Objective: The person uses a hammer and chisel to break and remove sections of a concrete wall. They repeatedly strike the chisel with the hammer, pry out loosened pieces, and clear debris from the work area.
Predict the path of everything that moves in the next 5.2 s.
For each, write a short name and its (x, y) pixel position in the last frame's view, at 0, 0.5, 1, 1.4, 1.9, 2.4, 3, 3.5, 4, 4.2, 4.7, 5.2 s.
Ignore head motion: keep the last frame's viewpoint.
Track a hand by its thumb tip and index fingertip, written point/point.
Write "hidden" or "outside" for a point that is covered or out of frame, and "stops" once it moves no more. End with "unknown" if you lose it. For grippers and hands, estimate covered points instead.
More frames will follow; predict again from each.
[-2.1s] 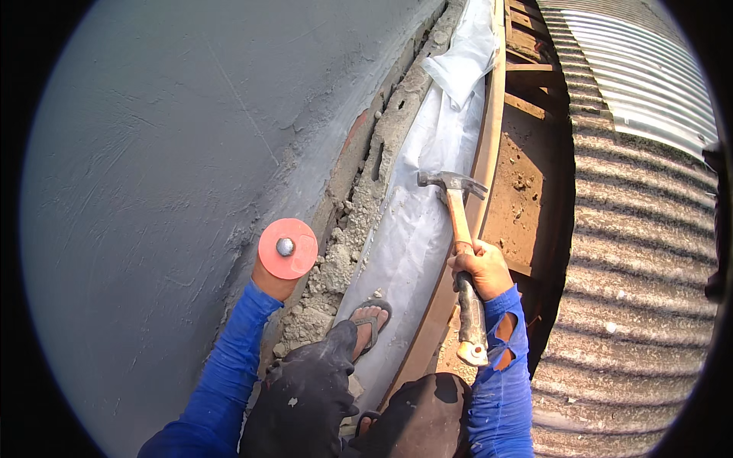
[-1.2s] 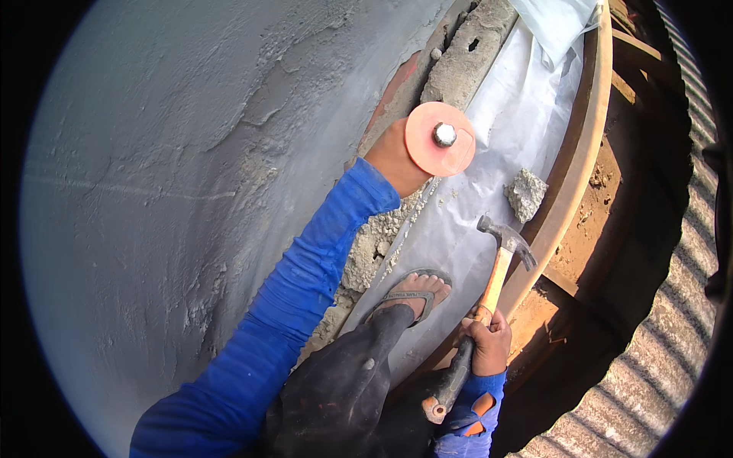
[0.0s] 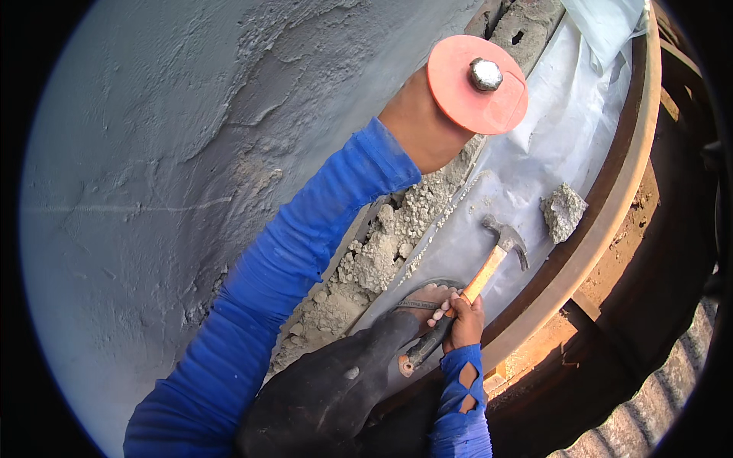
claw hammer with wooden handle: (478, 284) (430, 339) (494, 289) (588, 354) (543, 299) (556, 308) (558, 310) (557, 311) (544, 310) (563, 330) (561, 314) (514, 295)
steel chisel with pink hand guard: (480, 82) (530, 238) (535, 184) (542, 186) (533, 188) (497, 168) (502, 236) (517, 220) (526, 210) (506, 198) (513, 213) (488, 178)
left hand: (492, 120)/(497, 73) (548, 268)/(560, 251) (557, 215)/(570, 195) (562, 212)/(572, 196) (545, 208)/(557, 197) (523, 186)/(529, 170) (522, 271)/(534, 255) (532, 249)/(547, 235) (540, 235)/(549, 221) (524, 220)/(532, 207) (527, 232)/(539, 215) (509, 208)/(521, 194)
right hand: (455, 295)/(458, 291) (451, 295)/(456, 290) (464, 301)/(469, 301) (551, 329)/(552, 332) (520, 315)/(521, 318) (524, 313)/(529, 316) (528, 313)/(533, 316) (529, 314)/(533, 315) (518, 326)/(524, 322) (522, 326)/(525, 324) (525, 317)/(531, 317) (488, 308)/(495, 307)

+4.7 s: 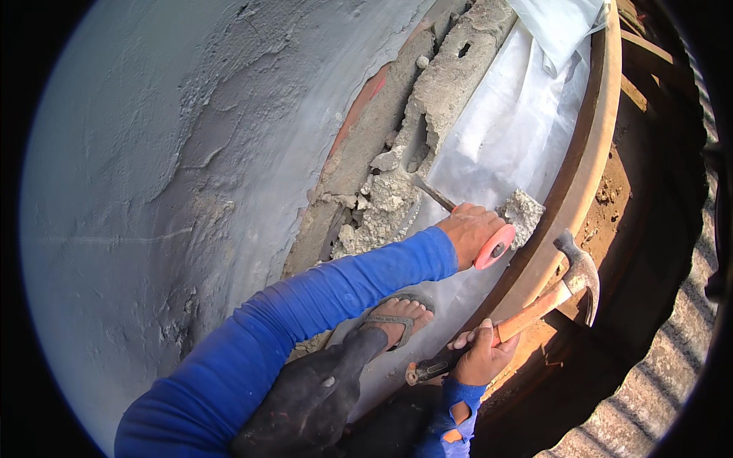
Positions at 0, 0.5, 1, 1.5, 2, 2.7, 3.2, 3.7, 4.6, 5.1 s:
claw hammer with wooden handle: (523, 318) (474, 303) (510, 310) (520, 312) (472, 291) (495, 299) (474, 306) (521, 318) (504, 305) (492, 300)
steel chisel with pink hand guard: (467, 223) (441, 192) (467, 185) (465, 184) (457, 179) (454, 209) (435, 192) (440, 226) (462, 214) (455, 204)
left hand: (483, 241)/(494, 223) (464, 219)/(475, 204) (484, 207)/(497, 197) (482, 209)/(495, 196) (478, 205)/(487, 192) (478, 235)/(489, 216) (453, 209)/(464, 196) (456, 250)/(469, 234) (481, 242)/(492, 222) (472, 222)/(479, 195)
right hand: (486, 324)/(492, 324) (449, 317)/(456, 316) (482, 317)/(488, 319) (475, 306)/(480, 306) (453, 299)/(460, 299) (470, 299)/(477, 301) (452, 311)/(459, 312) (477, 324)/(484, 325) (468, 315)/(474, 316) (459, 311)/(466, 311)

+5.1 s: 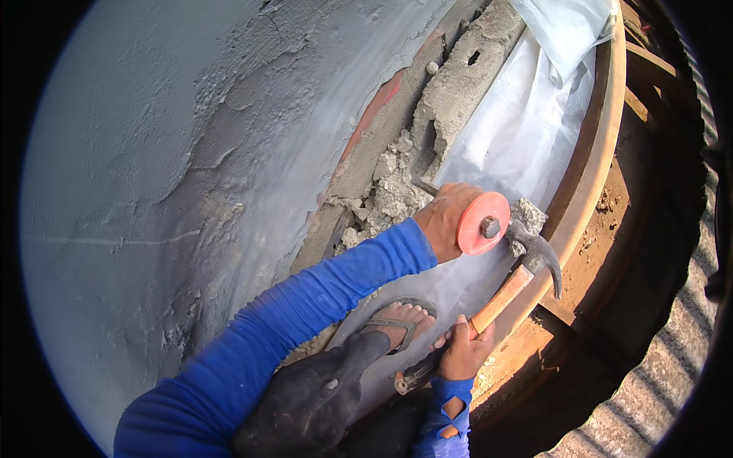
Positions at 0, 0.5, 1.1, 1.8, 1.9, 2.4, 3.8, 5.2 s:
claw hammer with wooden handle: (495, 306) (489, 305) (486, 303) (487, 304) (488, 304) (490, 303) (511, 305) (515, 238)
steel chisel with pink hand guard: (462, 211) (444, 187) (426, 199) (418, 215) (413, 236) (417, 221) (513, 177) (492, 184)
left hand: (478, 229)/(486, 203) (468, 224)/(473, 206) (442, 219)/(447, 205) (443, 238)/(449, 217) (442, 258)/(451, 235) (448, 244)/(451, 223) (537, 212)/(543, 192) (508, 210)/(519, 191)
right hand: (462, 316)/(469, 317) (458, 317)/(465, 315) (455, 316)/(463, 314) (455, 316)/(462, 314) (457, 315)/(464, 313) (461, 314)/(468, 315) (476, 315)/(483, 318) (507, 241)/(525, 224)

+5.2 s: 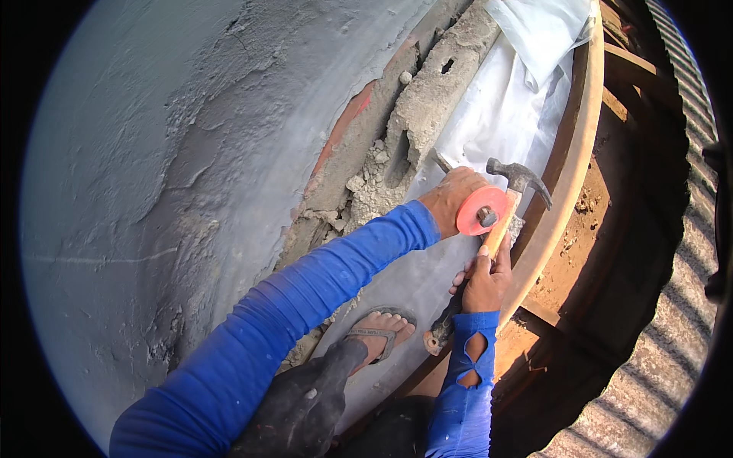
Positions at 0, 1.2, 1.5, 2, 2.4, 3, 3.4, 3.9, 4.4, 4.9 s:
claw hammer with wooden handle: (491, 244) (593, 357) (530, 297) (556, 315) (572, 322) (536, 298) (547, 311) (510, 298) (574, 340) (516, 311)
steel chisel with pink hand guard: (466, 191) (487, 177) (488, 177) (487, 177) (488, 177) (492, 207) (481, 196) (457, 187) (472, 194) (424, 229)
left hand: (483, 217)/(494, 197) (511, 203)/(513, 182) (511, 202)/(511, 186) (511, 203)/(511, 187) (511, 202)/(512, 182) (508, 235)/(519, 220) (496, 222)/(508, 204) (476, 211)/(484, 195) (489, 218)/(496, 203) (446, 246)/(462, 227)
right hand: (483, 248)/(501, 229) (578, 338)/(576, 341) (510, 302)/(515, 303) (529, 308)/(527, 314) (541, 308)/(540, 314) (510, 297)/(513, 302) (530, 308)/(532, 311) (483, 305)/(487, 302) (554, 330)/(554, 332) (485, 316)/(490, 315)

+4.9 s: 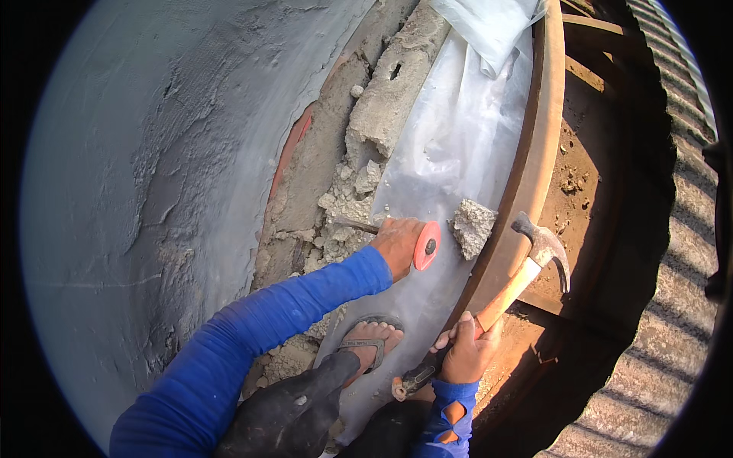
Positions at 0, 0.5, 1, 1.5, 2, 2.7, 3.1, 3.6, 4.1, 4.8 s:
claw hammer with wooden handle: (497, 307) (501, 307) (547, 320) (495, 258) (555, 295) (551, 291) (481, 254) (499, 275) (509, 274) (487, 212)
steel chisel with pink hand guard: (395, 236) (465, 181) (464, 151) (462, 155) (463, 149) (455, 151) (450, 153) (443, 158) (430, 170) (333, 352)
left hand: (419, 250)/(432, 228) (492, 209)/(501, 193) (480, 169)/(494, 153) (474, 173)/(490, 156) (472, 165)/(489, 150) (465, 163)/(479, 152) (460, 165)/(472, 152) (457, 175)/(464, 163) (444, 191)/(438, 164) (348, 368)/(359, 338)
right hand: (464, 315)/(470, 313) (474, 315)/(478, 318) (529, 319)/(533, 321) (489, 264)/(494, 269) (525, 282)/(522, 286) (511, 271)/(511, 279) (470, 269)/(476, 270) (459, 271)/(466, 271) (488, 290)/(493, 292) (506, 209)/(515, 192)

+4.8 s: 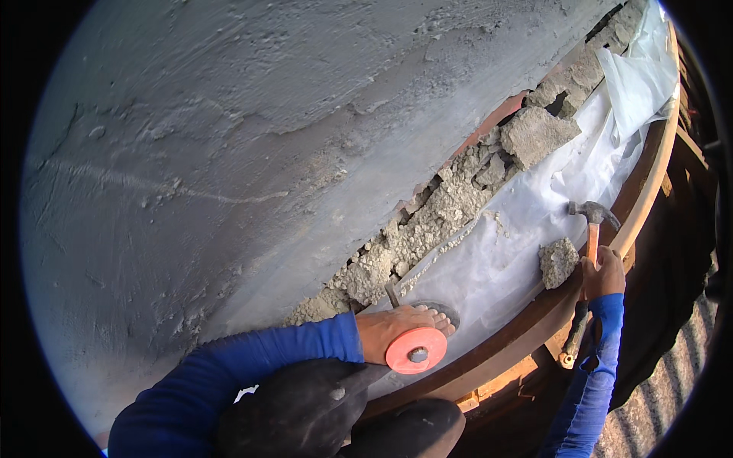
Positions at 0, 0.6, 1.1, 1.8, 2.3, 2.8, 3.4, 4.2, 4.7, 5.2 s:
claw hammer with wooden handle: (591, 261) (590, 262) (590, 262) (590, 269) (586, 249) (537, 202) (535, 222) (536, 333) (596, 344) (713, 292)
steel chisel with pink hand guard: (409, 335) (397, 324) (397, 322) (399, 320) (399, 320) (399, 320) (398, 320) (414, 284) (419, 302) (517, 257)
flat broken concrete slab: (538, 135) (545, 119) (532, 223) (495, 299) stops
left hand: (421, 357)/(444, 329) (409, 343)/(441, 316) (410, 340)/(437, 318) (417, 338)/(450, 321) (415, 332)/(444, 315) (414, 335)/(440, 319) (415, 341)/(431, 320) (413, 303)/(423, 274) (425, 315)/(436, 295) (526, 288)/(526, 265)
right hand: (587, 260)/(598, 251) (509, 115)/(568, 139) (509, 257)/(564, 207) (577, 287)/(595, 274) (570, 272)/(577, 262) (521, 206)/(538, 198) (519, 231)/(544, 219) (504, 346)/(529, 327) (548, 382)/(569, 351) (663, 358)/(671, 317)

